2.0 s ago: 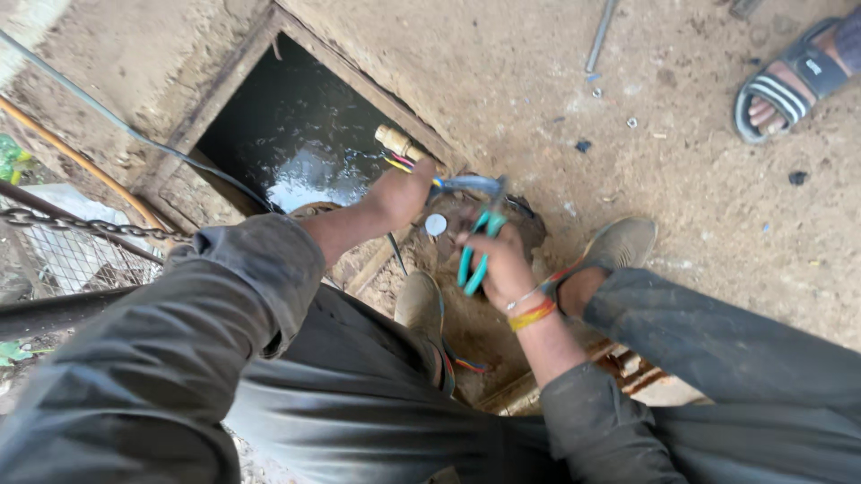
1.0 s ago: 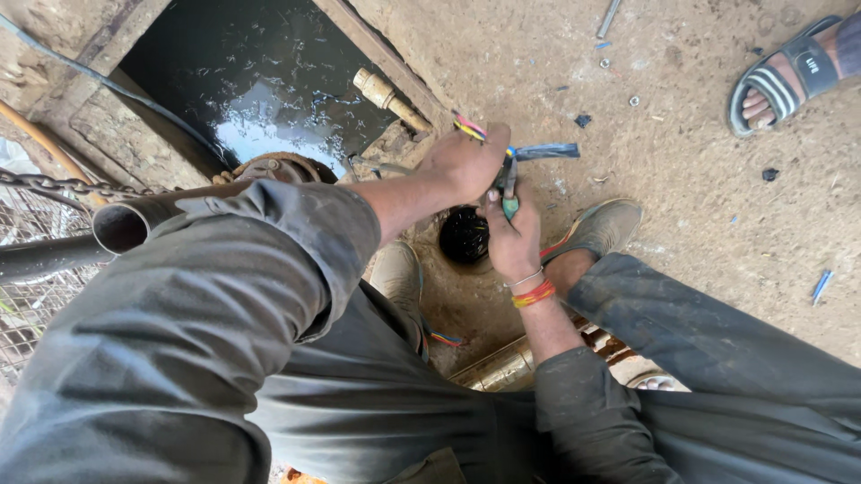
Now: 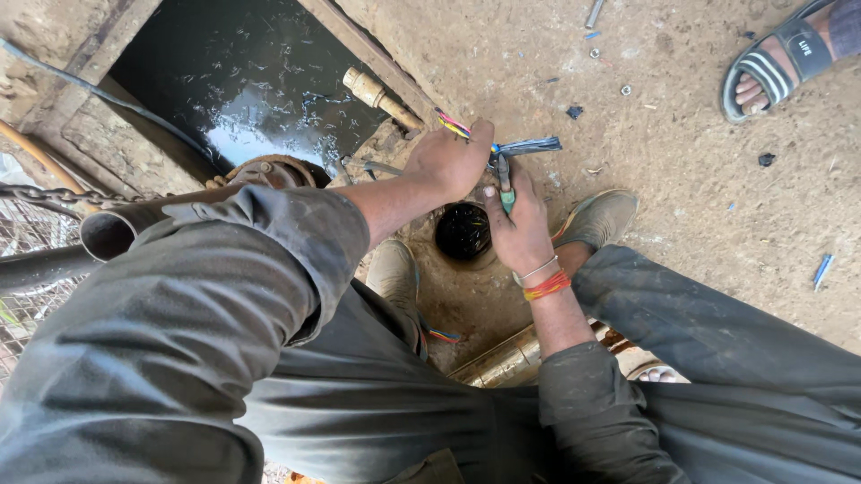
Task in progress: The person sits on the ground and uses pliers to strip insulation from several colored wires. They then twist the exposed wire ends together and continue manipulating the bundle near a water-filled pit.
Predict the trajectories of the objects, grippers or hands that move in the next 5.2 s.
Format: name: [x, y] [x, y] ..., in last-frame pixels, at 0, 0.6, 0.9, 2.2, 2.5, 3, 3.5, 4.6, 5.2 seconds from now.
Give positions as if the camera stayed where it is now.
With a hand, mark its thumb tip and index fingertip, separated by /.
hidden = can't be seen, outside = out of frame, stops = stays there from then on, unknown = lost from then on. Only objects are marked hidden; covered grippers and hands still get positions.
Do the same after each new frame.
teal-handled pliers: [506, 188] [510, 193] [522, 198] [503, 195] [535, 194] [518, 196] [499, 204] [486, 230] [475, 224]
grey cable with colored wires: [460, 130] [465, 144] [457, 135] [465, 182] [476, 190] [489, 191] [471, 180] [452, 224] [457, 176]
strip of grey cable sheath: [533, 144] [537, 146] [516, 152] [514, 167] [571, 136] stops
left hand: [482, 128]/[470, 154] [493, 145]/[478, 161] [485, 139]/[464, 158] [500, 186]/[469, 176] [470, 219]/[490, 179] [459, 199]/[470, 175] [477, 202]/[463, 187] [447, 243]/[440, 204] [459, 195]/[465, 161]
right hand: [490, 189]/[505, 156] [480, 193]/[491, 192] [492, 188]/[491, 207] [488, 191]/[495, 199] [525, 173]/[516, 192] [481, 206]/[480, 200] [479, 215]/[480, 206] [475, 249]/[496, 240] [460, 236]/[454, 242]

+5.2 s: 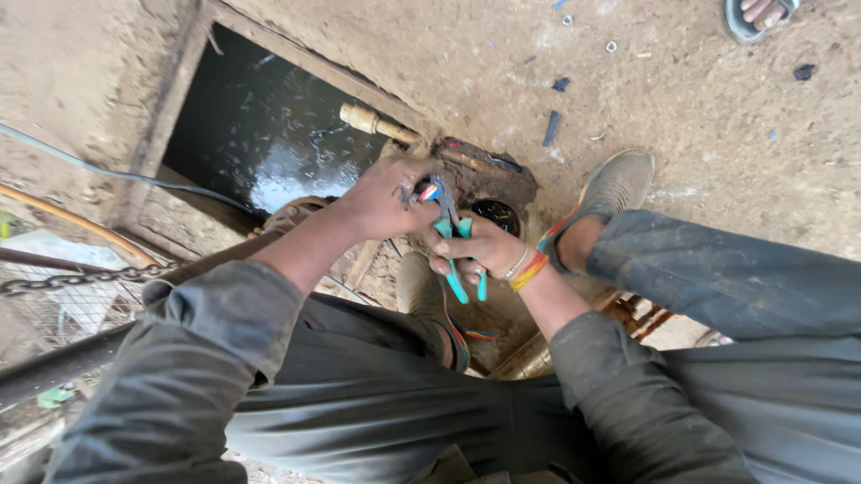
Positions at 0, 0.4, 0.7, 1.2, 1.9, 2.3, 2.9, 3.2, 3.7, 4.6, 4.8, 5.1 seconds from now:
teal-handled pliers: [456, 234] [436, 206] [427, 214] [435, 217] [403, 191] [416, 200] [379, 251] [378, 209] [444, 190] [540, 241] stops
grey cable with colored wires: [429, 191] [397, 195] [384, 203] [377, 196] [357, 200] [369, 209] [331, 213] [287, 200] [397, 185] [494, 239] stops
left hand: [434, 210]/[435, 175] [387, 215]/[388, 198] [391, 226]/[391, 226] [400, 192]/[393, 223] [305, 196]/[353, 217] [371, 212]/[366, 234] [282, 187]/[334, 212] [239, 186]/[303, 206] [386, 196]/[400, 212] [478, 270]/[490, 244] stops
right hand: [440, 249]/[441, 253] [424, 216]/[441, 204] [429, 228]/[430, 198] [417, 248]/[442, 237] [395, 209]/[387, 174] [431, 207]/[438, 186] [378, 218]/[385, 270] [392, 175]/[373, 203] [442, 219]/[441, 196] [583, 269]/[569, 223] [580, 228]/[573, 211] [560, 247]/[568, 220]

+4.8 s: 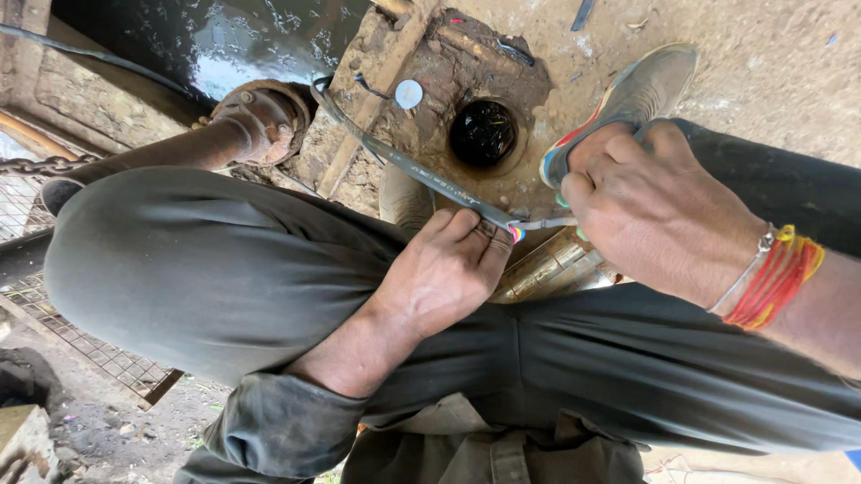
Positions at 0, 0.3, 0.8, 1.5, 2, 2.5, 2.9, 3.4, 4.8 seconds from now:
teal-handled pliers: [556, 223] [559, 224] [519, 211] [419, 230] [418, 186] [426, 205] [470, 216] [416, 211] [413, 124]
grey cable with colored wires: [509, 227] [508, 221] [482, 225] [372, 229] [355, 220] [358, 222] [409, 246] [353, 237] [383, 169]
left hand: [487, 262]/[499, 235] [486, 261]/[495, 236] [484, 252]/[482, 241] [359, 260]/[351, 274] [352, 240]/[338, 263] [378, 235]/[361, 251] [411, 266]/[392, 269] [362, 266]/[366, 266] [390, 247]/[407, 155]
right hand: [605, 209]/[599, 188] [577, 228]/[589, 196] [531, 227]/[554, 196] [426, 279]/[435, 275] [427, 206]/[413, 167] [423, 213]/[411, 166] [457, 244]/[492, 226] [415, 252]/[410, 237] [397, 165]/[367, 132]

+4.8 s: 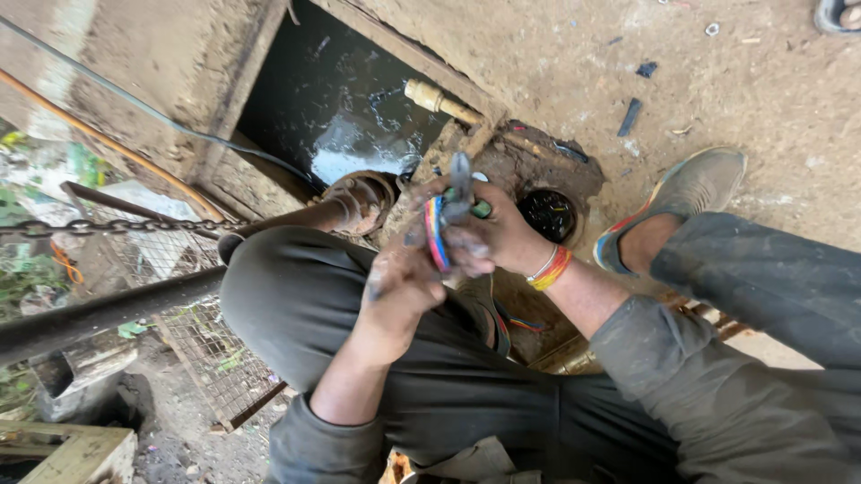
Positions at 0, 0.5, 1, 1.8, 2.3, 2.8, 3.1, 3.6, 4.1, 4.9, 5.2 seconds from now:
teal-handled pliers: [464, 199] [479, 206] [502, 184] [551, 230] [561, 226] [522, 242] [517, 209] [544, 213] [518, 217] [604, 184] [604, 202]
grey cable with colored wires: [436, 229] [435, 235] [439, 178] [492, 205] [511, 217] [487, 189] [474, 177] [500, 204] [486, 194] [534, 186] [518, 180]
left hand: [435, 288]/[455, 220] [441, 219]/[410, 207] [419, 159]/[456, 197] [511, 178]/[513, 185] [526, 204]/[525, 200] [476, 175]/[492, 204] [473, 172]/[488, 187] [509, 204]/[511, 201] [485, 192]/[491, 199] [545, 210]/[538, 209] [530, 198]/[529, 195]
right hand: [449, 229]/[429, 203] [449, 218]/[443, 207] [485, 176]/[477, 176] [538, 254]/[533, 218] [550, 251]/[556, 221] [523, 227]/[505, 250] [507, 236]/[506, 218] [533, 221]/[543, 189] [493, 236]/[504, 231] [556, 192]/[563, 167] [579, 200]/[572, 196]

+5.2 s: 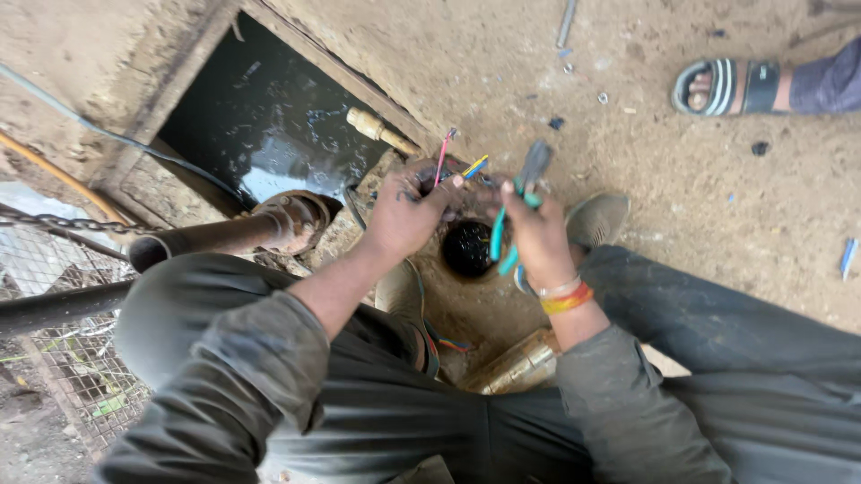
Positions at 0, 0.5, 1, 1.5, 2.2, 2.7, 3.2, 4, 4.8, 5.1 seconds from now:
teal-handled pliers: [522, 195] [481, 210] [495, 210] [497, 210] [495, 208] [489, 207] [483, 207] [482, 205] [479, 201] [481, 226]
grey cable with colored wires: [451, 169] [437, 159] [458, 170] [467, 187] [473, 183] [469, 182] [454, 175] [457, 177] [445, 164] [459, 202]
left hand: [461, 184]/[460, 184] [459, 176]/[456, 172] [470, 192]/[463, 179] [475, 207]/[481, 198] [466, 205]/[456, 184] [462, 200]/[449, 185] [463, 191]/[451, 181] [451, 191]/[448, 181] [459, 184]/[459, 182] [467, 225]/[473, 201]
right hand: [502, 192]/[496, 190] [464, 216]/[455, 210] [473, 200]/[481, 199] [481, 200]/[490, 184] [476, 210]/[473, 203] [470, 207]/[463, 209] [461, 195]/[465, 184] [461, 199]/[460, 195] [464, 190]/[479, 183] [464, 230]/[465, 207]

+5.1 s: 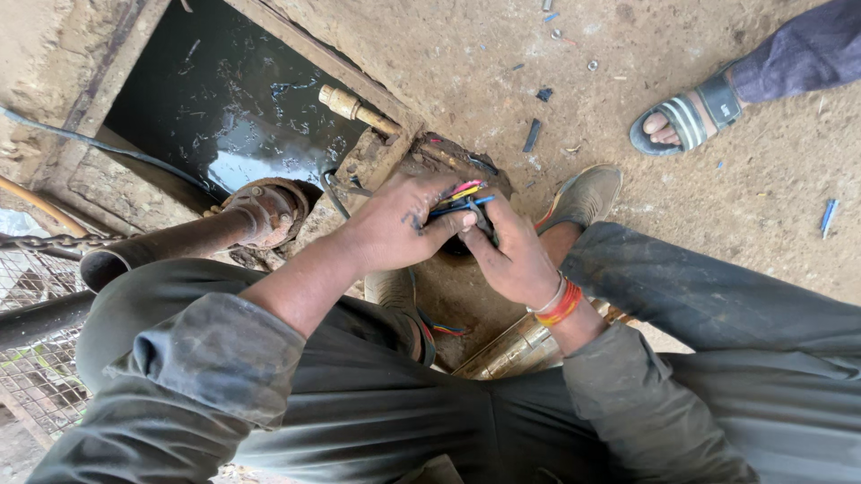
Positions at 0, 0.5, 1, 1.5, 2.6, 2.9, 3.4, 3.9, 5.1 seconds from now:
teal-handled pliers: [482, 222] [487, 287] [589, 259] [511, 310] [500, 235] [497, 225] [492, 208] [497, 235] [503, 218]
grey cable with colored wires: [457, 198] [462, 237] [361, 137] [472, 194] [468, 199] [469, 194] [470, 205] [464, 202] [455, 181]
left hand: [467, 222]/[473, 195] [462, 272]/[462, 240] [473, 197]/[446, 155] [454, 210]/[457, 176] [469, 218]/[452, 179] [472, 212]/[465, 200] [473, 222]/[471, 224] [467, 210]/[452, 198] [453, 198]/[445, 169]
right hand: [464, 226]/[464, 202] [491, 244]/[473, 260] [702, 251]/[644, 278] [495, 320]/[469, 300] [477, 239]/[487, 233] [474, 222]/[486, 203] [469, 204]/[488, 178] [472, 239]/[483, 232] [484, 226]/[470, 208]

